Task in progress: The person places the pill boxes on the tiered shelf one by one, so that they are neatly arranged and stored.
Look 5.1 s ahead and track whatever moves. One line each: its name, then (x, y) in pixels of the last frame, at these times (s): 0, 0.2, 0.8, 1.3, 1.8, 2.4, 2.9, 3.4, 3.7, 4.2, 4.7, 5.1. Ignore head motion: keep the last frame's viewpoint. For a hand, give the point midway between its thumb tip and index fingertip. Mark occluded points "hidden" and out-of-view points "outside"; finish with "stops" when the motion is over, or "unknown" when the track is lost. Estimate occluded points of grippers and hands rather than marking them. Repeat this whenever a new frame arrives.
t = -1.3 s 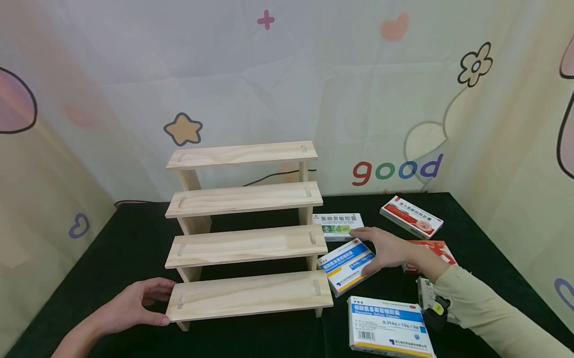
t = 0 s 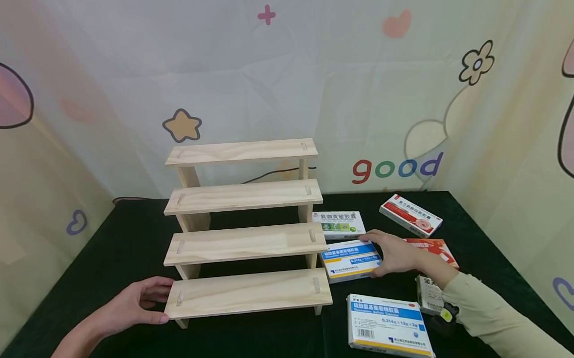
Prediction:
blue and white pill box with yellow stripe: (351, 260) (353, 256) (360, 234) (367, 206) (364, 189) (354, 174) (346, 168) (323, 159) (306, 156) (280, 147) (259, 146) (248, 146)
right hand: (360, 249) (362, 247) (371, 227) (378, 205) (377, 188) (368, 174) (360, 166) (341, 158) (324, 156) (301, 150) (282, 149) (270, 149)

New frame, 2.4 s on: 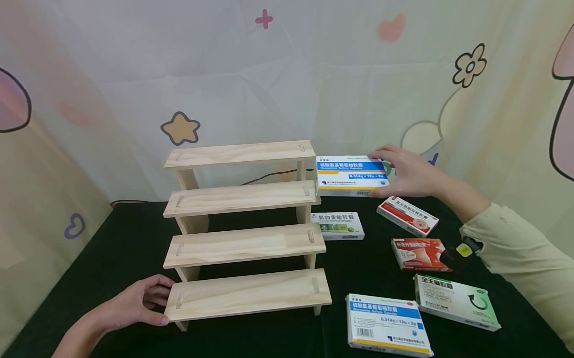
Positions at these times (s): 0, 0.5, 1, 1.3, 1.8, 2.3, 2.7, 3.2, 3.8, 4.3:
blue and white pill box with yellow stripe: (352, 175) (344, 169) (321, 160) (304, 157) (278, 148) (258, 147) (246, 147) (227, 151) (216, 153) (212, 152)
right hand: (365, 175) (357, 167) (339, 159) (322, 157) (299, 151) (280, 150) (269, 151) (251, 155) (244, 155) (239, 153)

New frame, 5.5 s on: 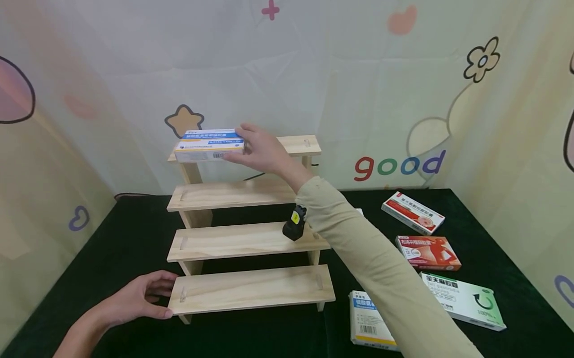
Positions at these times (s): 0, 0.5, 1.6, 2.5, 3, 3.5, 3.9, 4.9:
right hand: (237, 146) (237, 146) (270, 142) (313, 162) (339, 181) (359, 208) (368, 227) (387, 278)

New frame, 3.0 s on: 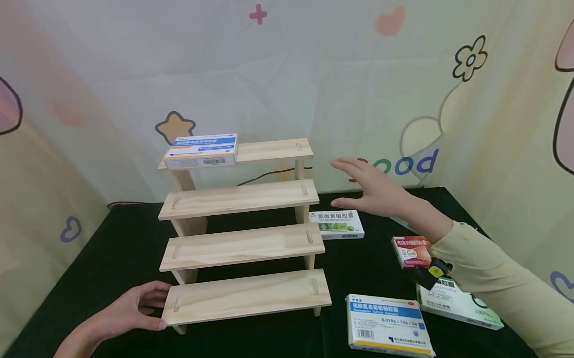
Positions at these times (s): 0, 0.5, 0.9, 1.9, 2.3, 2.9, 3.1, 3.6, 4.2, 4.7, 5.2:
blue and white pill box with yellow stripe and barcode: (389, 325) (389, 325) (389, 325) (389, 325) (389, 325) (389, 325) (388, 323) (387, 316) (385, 298) (379, 278) (377, 248)
right hand: (332, 183) (353, 209) (362, 229) (383, 279) (389, 302) (387, 313) (386, 311) (386, 304) (386, 287) (381, 270) (380, 240)

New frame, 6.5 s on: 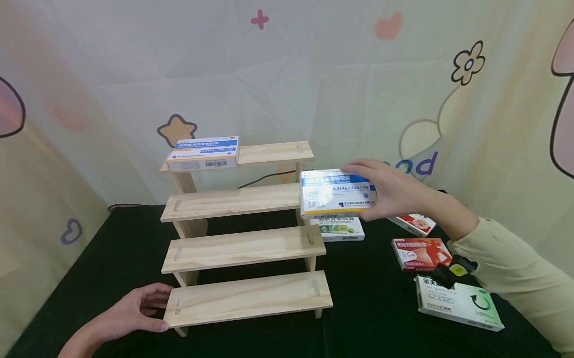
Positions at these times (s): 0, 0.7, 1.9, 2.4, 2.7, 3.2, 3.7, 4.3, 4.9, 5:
blue and white pill box with yellow stripe and barcode: (340, 193) (316, 162) (287, 142) (281, 143) stops
right hand: (347, 190) (326, 162) (299, 144) (294, 144) (293, 144) (291, 147) stops

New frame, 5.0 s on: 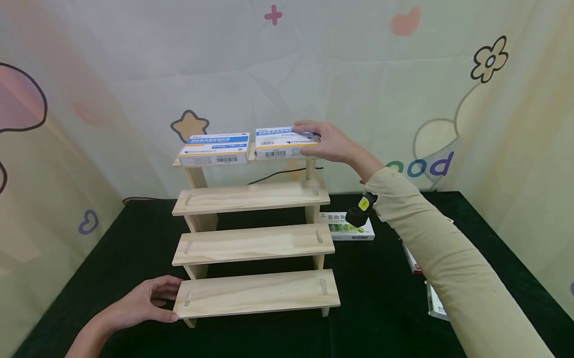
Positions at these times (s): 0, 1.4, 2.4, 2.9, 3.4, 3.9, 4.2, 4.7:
right hand: (298, 143) (336, 154) (364, 188) (363, 201) (363, 210) (360, 219) stops

